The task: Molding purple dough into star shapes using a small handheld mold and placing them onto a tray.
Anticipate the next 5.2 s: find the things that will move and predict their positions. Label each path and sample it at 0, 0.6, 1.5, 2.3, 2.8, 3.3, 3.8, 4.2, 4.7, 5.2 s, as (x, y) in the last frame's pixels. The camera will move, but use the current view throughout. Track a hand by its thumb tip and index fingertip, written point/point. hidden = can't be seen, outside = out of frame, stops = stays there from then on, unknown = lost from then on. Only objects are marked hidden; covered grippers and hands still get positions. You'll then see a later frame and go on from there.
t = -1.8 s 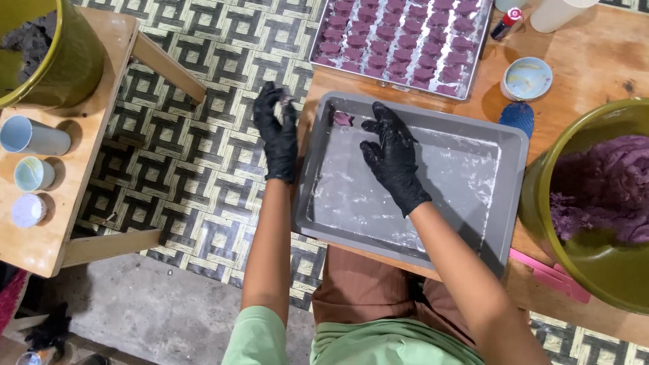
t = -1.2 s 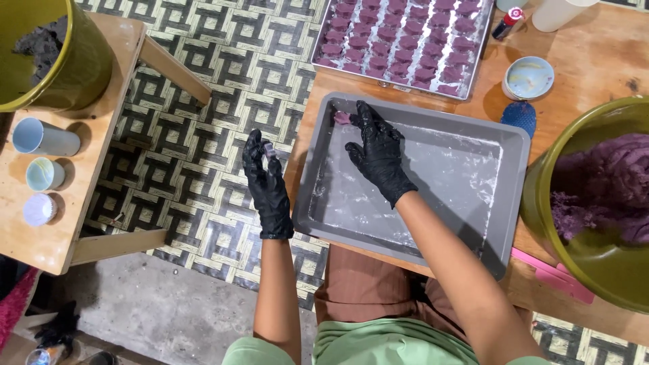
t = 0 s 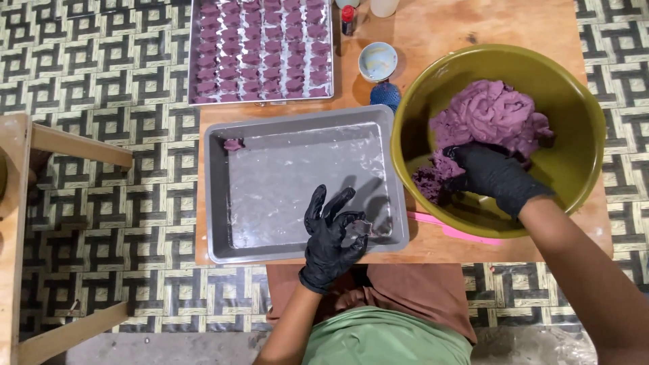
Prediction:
handful of purple dough: hidden hidden (457, 176) (444, 177) (459, 158) (490, 133) (471, 140) (507, 131) (510, 116) (504, 178)
right hand: (441, 186)/(451, 160) (449, 198)/(453, 172) (458, 200)/(442, 157) (473, 166)/(451, 157) (443, 163)/(446, 157) (465, 131)/(485, 137) (455, 145)/(450, 128) (509, 155)/(485, 142) (504, 127)/(512, 109) (530, 156)/(528, 154)

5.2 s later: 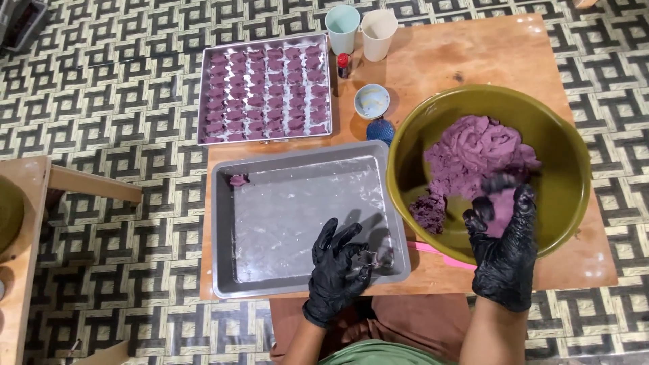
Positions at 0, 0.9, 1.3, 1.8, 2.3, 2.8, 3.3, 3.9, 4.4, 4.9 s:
small metal cookie cutter mold: (365, 260) (366, 257) (366, 256) (366, 257) (365, 256) (354, 254) (332, 245) stops
handful of purple dough: (500, 211) (520, 206) (508, 199) (508, 204) (503, 212) (495, 201) (525, 214) (487, 180) (515, 224) (489, 183)
left hand: (366, 263)/(364, 245) (365, 261)/(364, 243) (366, 260)/(363, 243) (366, 262)/(363, 244) (365, 260)/(364, 244) (354, 260)/(354, 245) (329, 251)/(338, 236) (329, 252)/(338, 232) (329, 252)/(339, 231) (347, 243)/(332, 220)
right hand: (522, 191)/(521, 187) (556, 192)/(530, 170) (549, 192)/(515, 176) (542, 195)/(528, 174) (518, 186)/(526, 171) (539, 189)/(509, 214) (559, 203)/(547, 172) (500, 194)/(502, 170) (546, 192)/(526, 185) (492, 190)/(500, 169)

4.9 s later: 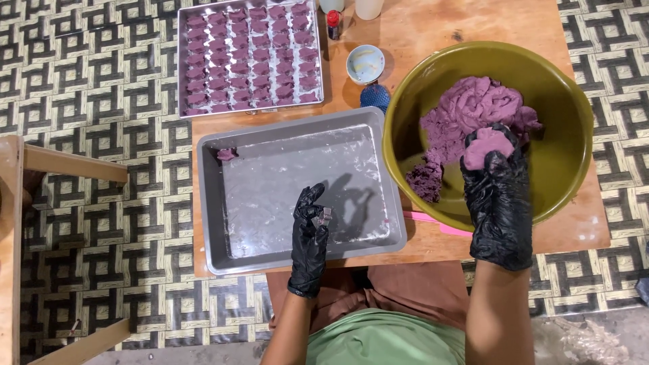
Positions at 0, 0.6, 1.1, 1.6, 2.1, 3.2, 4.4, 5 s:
small metal cookie cutter mold: (324, 215) (324, 215) (324, 215) (323, 215) (324, 215) (491, 169) (497, 155) (499, 153)
handful of purple dough: (488, 148) (493, 148) (494, 157) (497, 154) (502, 143) stops
left hand: (340, 215)/(324, 193) (321, 225)/(329, 202) (321, 224)/(330, 204) (337, 215)/(326, 195) (341, 216)/(324, 194) (500, 195)/(498, 152) (500, 165)/(509, 137) (505, 169)/(504, 138)
right hand: (491, 155)/(499, 133) (514, 150)/(506, 133) (505, 152)/(503, 140) (495, 142)/(506, 132) (496, 148)/(517, 130) (536, 145)/(509, 132) (537, 144)/(520, 132) (536, 144)/(521, 136)

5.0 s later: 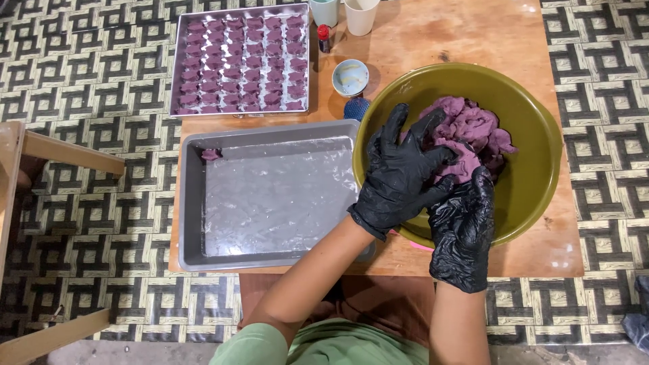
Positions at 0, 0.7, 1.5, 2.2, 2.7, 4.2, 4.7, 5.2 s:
small metal cookie cutter mold: (450, 167) (452, 164) (452, 163) (451, 162) (448, 164) (442, 172) (400, 168) (360, 181)
handful of purple dough: (458, 162) (459, 158) (460, 157) (462, 158) (459, 156) (454, 164) (474, 162) hidden
small star-shaped purple dough piece: hidden hidden hidden hidden hidden hidden (394, 170) (356, 181)
left hand: (455, 183)/(456, 153) (455, 178)/(456, 152) (454, 177)/(454, 151) (461, 174)/(460, 138) (460, 179)/(452, 147) (451, 192)/(444, 158) (403, 176)/(399, 156) (356, 191)/(360, 170)
right hand: (487, 162)/(475, 153) (485, 159)/(474, 156) (484, 163)/(473, 151) (482, 167)/(475, 167) (482, 165)/(477, 164) (473, 149)/(485, 128) (487, 135)/(502, 105) (455, 152)/(464, 120)

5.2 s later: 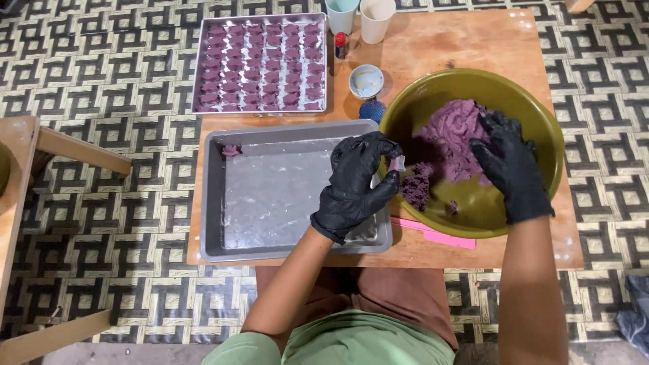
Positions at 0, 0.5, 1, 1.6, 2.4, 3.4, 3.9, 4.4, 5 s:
small metal cookie cutter mold: (398, 163) (383, 178) (357, 208) (358, 200) (449, 161) (449, 162) (449, 159) (441, 145) (428, 142)
small star-shaped purple dough piece: (393, 163) (373, 191) (359, 210) (358, 200) (452, 162) (451, 163) (452, 160) (443, 144) (430, 141)
left hand: (393, 173)/(398, 153) (373, 185)/(380, 168) (352, 214)/(358, 198) (359, 205)/(359, 192) (443, 171)/(456, 148) (451, 175)/(449, 136) (453, 168)/(449, 132) (447, 157)/(440, 124) (434, 150)/(426, 123)
right hand: (474, 145)/(481, 117) (388, 192)/(394, 163) (427, 187)/(437, 166) (430, 188)/(434, 168) (450, 158)/(442, 140) (473, 158)/(451, 144) (483, 153)/(457, 140) (467, 149)/(491, 129) (434, 157)/(465, 130)

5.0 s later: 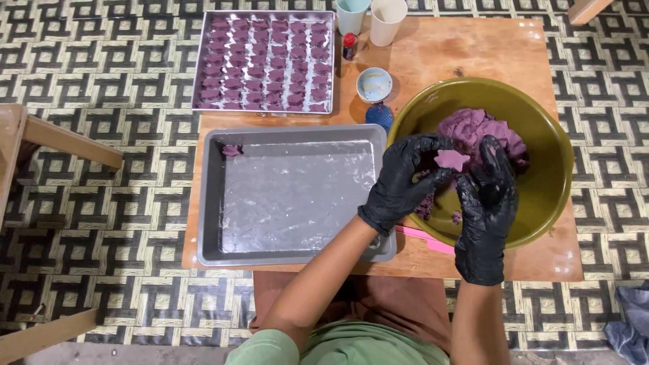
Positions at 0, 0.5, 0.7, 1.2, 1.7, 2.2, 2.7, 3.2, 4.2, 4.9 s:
small metal cookie cutter mold: (449, 160) (335, 191) (272, 194) (218, 173) hidden hidden hidden hidden hidden hidden
small star-shaped purple dough piece: (451, 159) (337, 191) (274, 195) (220, 173) hidden hidden hidden hidden hidden hidden
left hand: (456, 168)/(449, 140) (341, 202)/(326, 175) (279, 206)/(263, 184) (222, 183)/(210, 163) (219, 180)/(208, 158) (218, 175)/(196, 153) (217, 175)/(203, 158) (216, 174)/(211, 162) (219, 172)/(215, 159) (218, 172)/(215, 158)
right hand: (454, 175)/(489, 150) (338, 201)/(342, 182) (282, 204)/(277, 189) (224, 182)/(225, 167) (225, 178)/(221, 169) (222, 168)/(219, 166) (238, 177)/(237, 169) (230, 170)/(228, 171) (229, 171)/(238, 166) (221, 174)/(229, 166)

